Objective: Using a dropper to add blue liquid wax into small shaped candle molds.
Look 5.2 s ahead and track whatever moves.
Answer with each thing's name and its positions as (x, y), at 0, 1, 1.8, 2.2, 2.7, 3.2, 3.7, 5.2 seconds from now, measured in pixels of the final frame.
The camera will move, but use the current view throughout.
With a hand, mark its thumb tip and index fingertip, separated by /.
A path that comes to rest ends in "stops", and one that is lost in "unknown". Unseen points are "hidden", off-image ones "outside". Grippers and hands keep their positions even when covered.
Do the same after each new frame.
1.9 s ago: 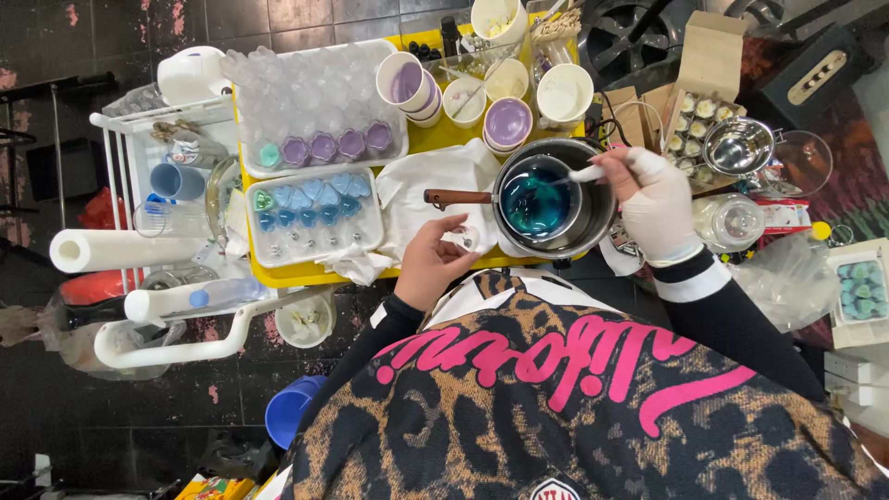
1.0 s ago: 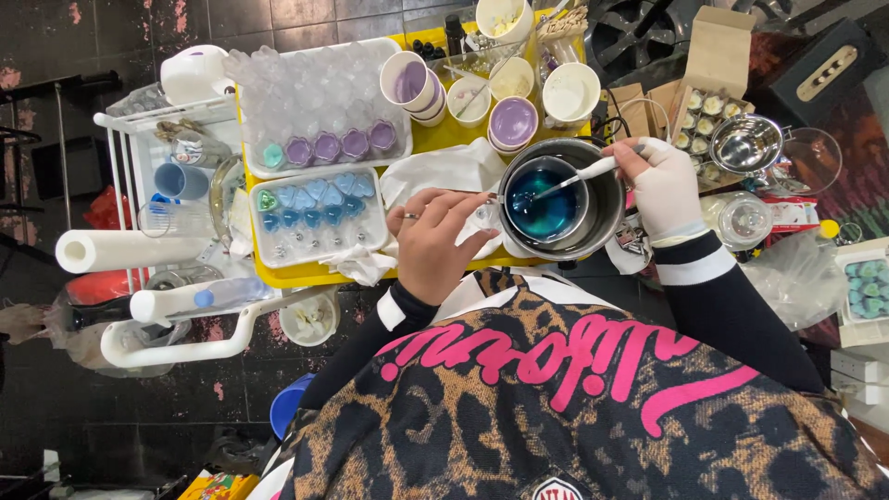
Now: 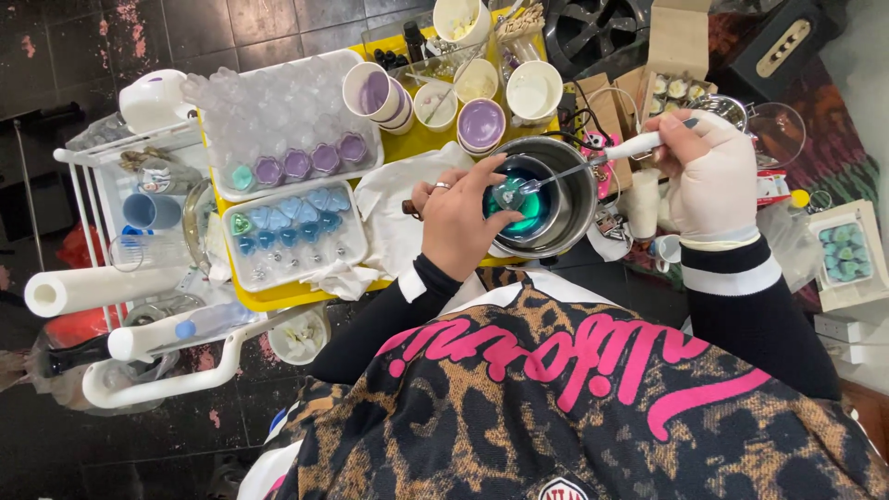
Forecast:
small clear heart-shaped mold: (508, 193) (514, 195) (492, 204) (481, 215) (493, 211) (506, 204) (504, 201) (487, 211)
long metal spoon with white handle: (604, 157) (593, 181) (572, 172) (558, 178) (578, 167) (605, 153) (585, 174) (564, 162)
left hand: (519, 216)/(499, 158) (527, 219)/(497, 149) (503, 228)/(474, 175) (491, 237)/(470, 200) (501, 234)/(480, 197) (516, 222)/(495, 188) (514, 221)/(494, 186) (495, 233)/(472, 199)
right hand: (671, 122)/(662, 117) (644, 173)/(650, 181) (611, 147)/(604, 147) (595, 143)/(584, 149) (627, 131)/(615, 137) (673, 117)/(662, 120) (647, 154)/(640, 165) (606, 123)/(596, 129)

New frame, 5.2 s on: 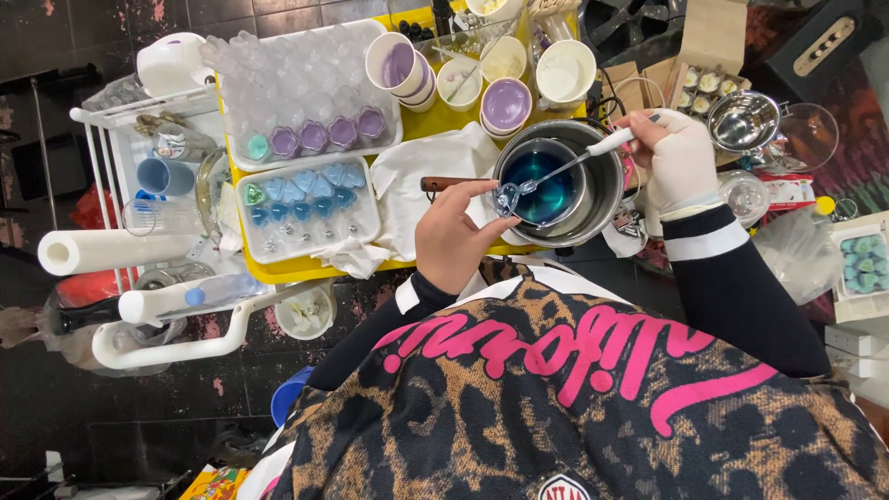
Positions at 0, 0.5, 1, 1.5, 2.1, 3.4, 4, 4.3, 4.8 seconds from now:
small clear heart-shaped mold: (507, 199) (521, 193) (532, 190) (529, 191) (516, 197) (531, 193) (533, 194) (530, 195) (518, 203)
long metal spoon with white handle: (588, 154) (626, 140) (623, 153) (612, 173) (586, 152) (636, 149) (618, 165) (617, 170) (596, 155)
left hand: (513, 222)/(493, 185) (530, 215)/(510, 178) (540, 213)/(520, 174) (539, 213)/(519, 175) (527, 217)/(506, 179) (540, 214)/(522, 178) (542, 216)/(523, 178) (541, 217)/(520, 179) (526, 227)/(509, 187)
right hand: (636, 116)/(624, 122) (702, 96)/(688, 101) (697, 116)/(681, 121) (679, 161)/(678, 168) (623, 131)/(617, 131) (712, 109)/(698, 116) (686, 144)/(678, 151) (686, 152)/(678, 161) (639, 132)/(633, 130)

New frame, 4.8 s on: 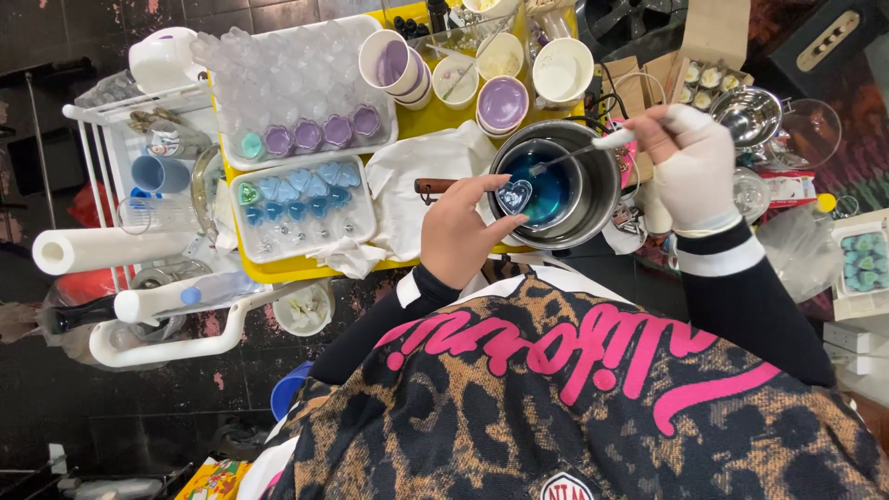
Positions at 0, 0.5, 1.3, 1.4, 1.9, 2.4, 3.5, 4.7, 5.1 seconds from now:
small clear heart-shaped mold: (514, 196) (509, 197) (521, 188) (525, 187) (529, 185) (525, 186) (503, 189) (522, 192) (514, 191)
long metal spoon with white handle: (593, 146) (570, 160) (625, 142) (620, 144) (610, 149) (643, 135) (605, 148) (608, 159) (603, 143)
left hand: (522, 220)/(504, 179) (517, 223)/(499, 179) (530, 210)/(513, 170) (533, 208)/(516, 170) (536, 206)/(521, 167) (532, 208)/(517, 169) (511, 213)/(492, 173) (529, 214)/(512, 174) (523, 215)/(504, 177)
right hand: (636, 121)/(630, 119) (608, 118)/(594, 129) (696, 100)/(681, 105) (691, 101)/(677, 106) (676, 119)/(666, 125) (733, 102)/(713, 115) (661, 112)/(649, 115) (680, 135)/(671, 136) (652, 115)/(642, 118)

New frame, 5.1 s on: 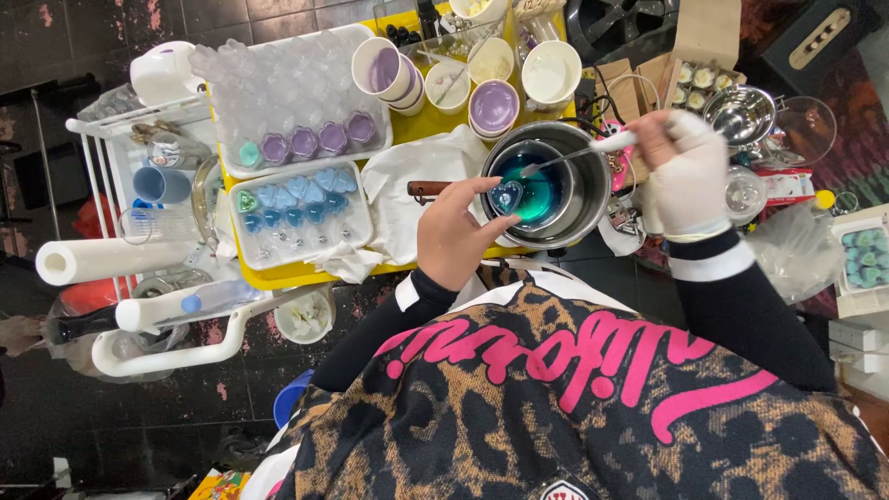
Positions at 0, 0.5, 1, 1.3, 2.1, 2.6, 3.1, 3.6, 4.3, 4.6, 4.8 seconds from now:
long metal spoon with white handle: (593, 149) (561, 160) (596, 148) (605, 147) (591, 160) (567, 144) (577, 154) (603, 147) (580, 170) (603, 143) (599, 139)
left hand: (514, 220)/(495, 182) (500, 222)/(479, 185) (504, 217)/(485, 179) (519, 214)/(500, 175) (516, 218)/(497, 179) (498, 219)/(479, 183) (498, 218)/(477, 182) (512, 215)/(495, 176) (512, 215)/(495, 177) (508, 216)/(489, 178) (504, 216)/(487, 177)
right hand: (641, 120)/(631, 124) (599, 122)/(586, 131) (653, 108)/(640, 114) (675, 106)/(662, 111) (664, 125)/(652, 128) (607, 124)/(597, 127) (625, 114)/(611, 123) (672, 106)/(662, 109) (640, 153)/(637, 160) (684, 106)/(668, 112) (660, 107)/(646, 119)

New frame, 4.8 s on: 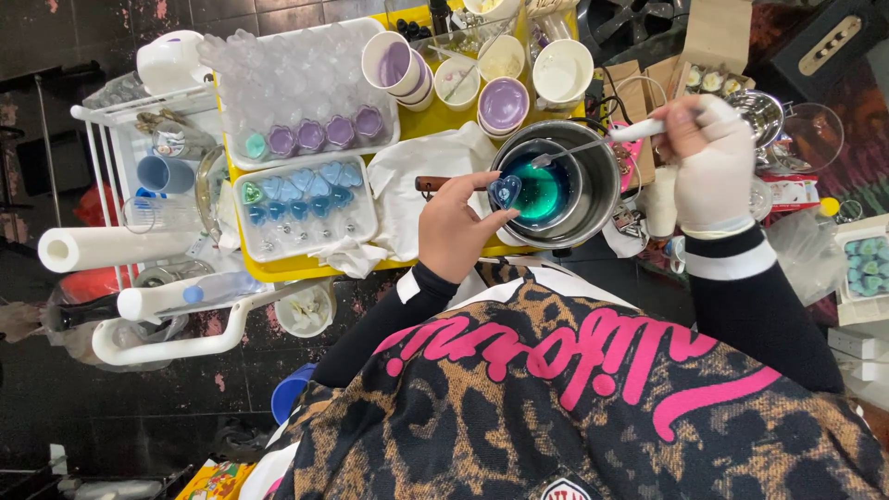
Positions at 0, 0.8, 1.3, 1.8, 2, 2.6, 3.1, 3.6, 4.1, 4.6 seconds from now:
small clear heart-shaped mold: (504, 192) (502, 197) (512, 197) (524, 194) (524, 195) (507, 195) (493, 196) (498, 194) (521, 195) (519, 195)
long metal spoon with white handle: (610, 137) (582, 161) (614, 151) (607, 162) (606, 168) (609, 141) (566, 162) (599, 150) (613, 153) (602, 168)
left hand: (512, 213)/(495, 174) (509, 222)/(491, 181) (520, 220)/(501, 180) (531, 216)/(517, 176) (531, 218)/(517, 176) (515, 219)/(496, 179) (501, 219)/(481, 182) (506, 218)/(488, 179) (529, 219)/(514, 179) (528, 218)/(512, 177)
right hand: (673, 107)/(657, 118) (633, 120)/(619, 128) (687, 106)/(672, 111) (676, 135)/(664, 136) (679, 150)/(668, 162) (670, 107)/(659, 116) (601, 120)/(592, 134) (652, 106)/(640, 116) (682, 107)/(665, 120) (673, 149)/(663, 161)

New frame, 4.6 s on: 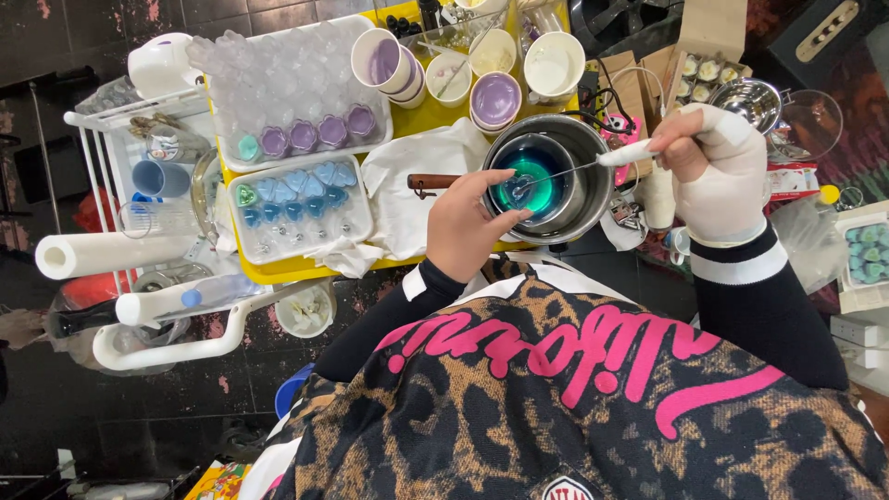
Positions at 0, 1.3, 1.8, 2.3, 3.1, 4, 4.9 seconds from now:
small clear heart-shaped mold: (515, 190) (483, 192) (489, 189) (516, 184) (518, 187) (493, 200) (508, 189)
long metal spoon with white handle: (599, 161) (556, 149) (586, 135) (613, 137) (600, 166) (571, 145) (617, 142)
left hand: (525, 213)/(507, 172) (492, 215)/(471, 178) (497, 215)/(478, 176) (524, 207)/(508, 166) (527, 211)/(511, 170) (504, 221)/(481, 185) (516, 211)/(499, 174)
right hand: (670, 141)/(660, 153) (591, 104)/(582, 117) (640, 90)/(626, 103) (689, 88)/(672, 99) (670, 150)/(664, 161) (612, 119)/(605, 123) (688, 101)/(669, 113)

